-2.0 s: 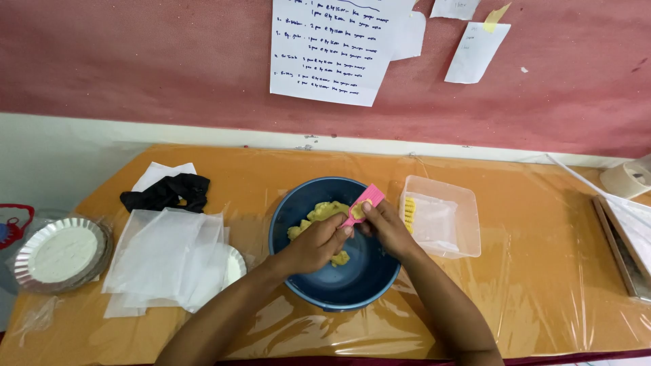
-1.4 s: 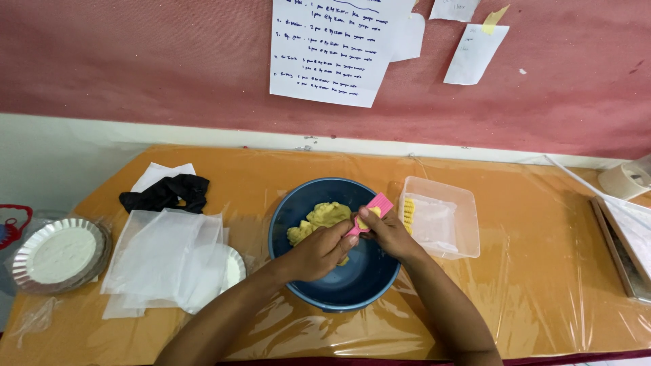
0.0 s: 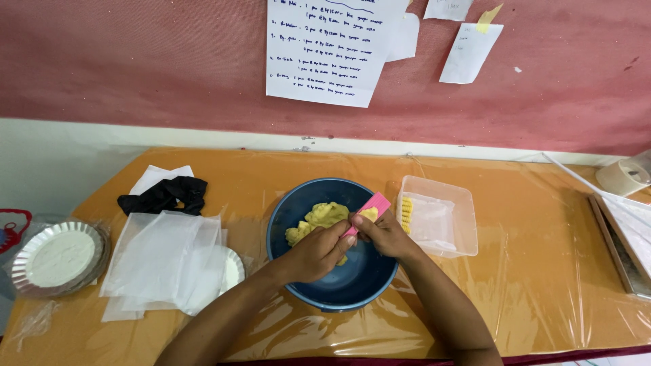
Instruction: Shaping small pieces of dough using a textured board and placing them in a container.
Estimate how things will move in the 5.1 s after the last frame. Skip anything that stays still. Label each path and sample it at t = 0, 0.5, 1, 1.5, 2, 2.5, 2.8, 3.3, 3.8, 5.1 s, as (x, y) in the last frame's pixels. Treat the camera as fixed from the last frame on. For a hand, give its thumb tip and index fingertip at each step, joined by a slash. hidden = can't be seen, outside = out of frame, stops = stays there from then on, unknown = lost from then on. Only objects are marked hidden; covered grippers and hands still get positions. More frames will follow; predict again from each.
right hand: (352, 215)/(362, 239) (352, 218)/(353, 239) (352, 222)/(351, 235) (361, 220)/(352, 235) (357, 217)/(354, 230) (359, 213)/(358, 227) (360, 219)/(356, 222) (360, 210)/(359, 223) (358, 211)/(361, 223) (363, 204)/(363, 219)

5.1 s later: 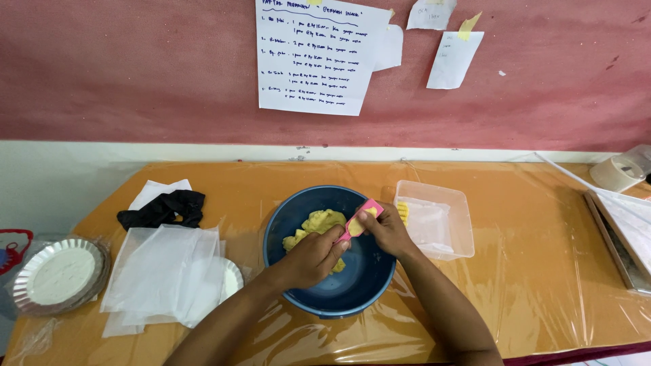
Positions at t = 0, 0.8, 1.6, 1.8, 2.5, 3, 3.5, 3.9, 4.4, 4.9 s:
right hand: (357, 210)/(358, 224) (359, 211)/(362, 209) (355, 206)/(355, 209) (358, 204)/(359, 212) (361, 202)/(354, 199) (370, 202)/(353, 204) (357, 208)/(350, 212) (360, 213)/(354, 196) (368, 214)/(354, 200) (368, 205)/(355, 209)

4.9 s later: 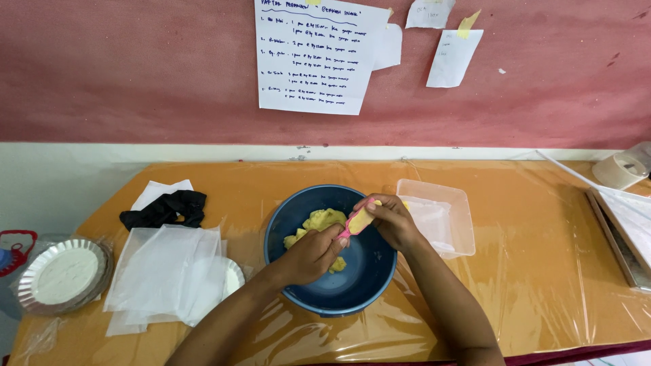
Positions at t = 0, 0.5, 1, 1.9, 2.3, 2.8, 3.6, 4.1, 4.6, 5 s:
pink ridged dough paddle: (360, 218) (360, 219) (356, 215) (366, 221) (340, 188) (317, 176) (360, 215) (359, 213) (360, 214) (352, 209)
small piece of yellow dough: (362, 218) (362, 219) (358, 215) (369, 222) (341, 187) (317, 174) (360, 215) (360, 212) (360, 213) (353, 208)
left hand: (345, 235)/(344, 250) (344, 234)/(343, 251) (344, 232)/(343, 242) (346, 236)/(344, 247) (328, 216)/(334, 224) (310, 200)/(318, 209) (339, 230)/(345, 249) stops
right hand: (368, 203)/(356, 208) (374, 201)/(354, 208) (371, 205)/(371, 189) (382, 206)/(381, 203) (350, 221)/(351, 205) (351, 227)/(340, 226) (363, 208)/(363, 231) (351, 215)/(355, 236) (344, 224)/(352, 244) (347, 243)/(352, 235)

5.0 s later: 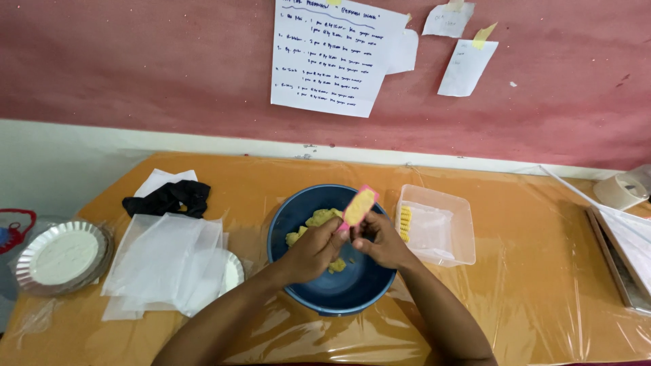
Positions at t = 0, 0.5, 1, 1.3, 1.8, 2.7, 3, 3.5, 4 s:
pink ridged dough paddle: (358, 207) (367, 199) (354, 194) (353, 190) (345, 193) (346, 192) (344, 195) stops
small piece of yellow dough: (359, 206) (369, 196) (353, 191) (353, 188) (346, 193) (347, 193) (345, 196) (343, 199) (342, 201)
left hand: (347, 227)/(343, 246) (349, 242)/(353, 234) (349, 191)/(345, 175) (360, 205)/(358, 187) (350, 203)/(350, 197) (354, 201)/(350, 188) (345, 189)/(344, 189) (340, 187)/(339, 186) (337, 185)/(335, 189)
right hand: (350, 242)/(355, 234) (354, 215)/(357, 209) (357, 212)/(355, 205) (363, 206)/(353, 201) (358, 207)/(349, 216) (362, 206)/(350, 212) (359, 209)/(348, 214) stops

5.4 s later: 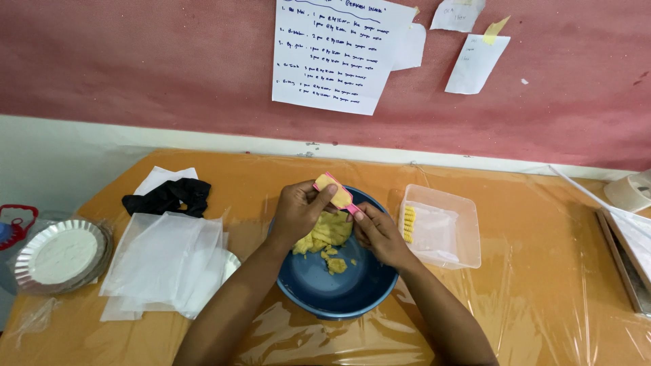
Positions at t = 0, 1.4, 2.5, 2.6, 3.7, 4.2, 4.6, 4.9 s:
left hand: (336, 188)/(337, 196) (345, 200)/(341, 207) (340, 194)/(340, 182) (340, 193)/(341, 182) (329, 183)/(336, 174) (323, 178)/(335, 174) (327, 182)/(331, 167) (329, 187)/(319, 155)

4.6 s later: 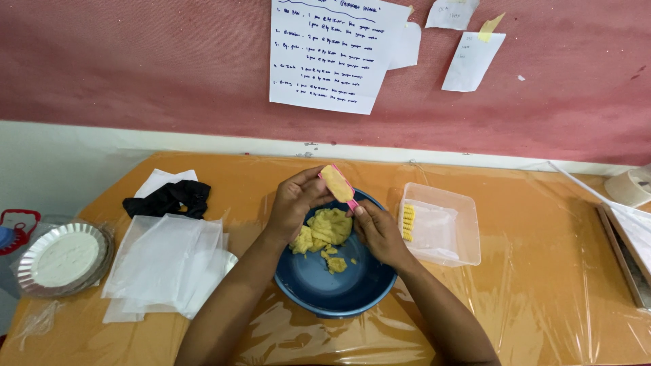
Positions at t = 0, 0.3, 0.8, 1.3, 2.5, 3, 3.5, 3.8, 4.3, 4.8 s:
pink ridged dough paddle: (338, 186) (337, 186) (333, 190) (335, 190) (329, 193) (326, 199) (326, 195) (327, 198) (335, 190) (349, 186)
small piece of yellow dough: (337, 184) (336, 184) (332, 189) (334, 188) (327, 190) (318, 189) (321, 189) (317, 187) (327, 179) (348, 171)
left hand: (324, 182)/(329, 166) (327, 186)/(316, 155) (361, 213)/(311, 149) (353, 207)/(312, 149) (350, 207)/(303, 144) (336, 190)/(297, 144) (346, 203)/(306, 146) (336, 194)/(302, 146) (307, 172)/(296, 145) (352, 199)/(352, 209)

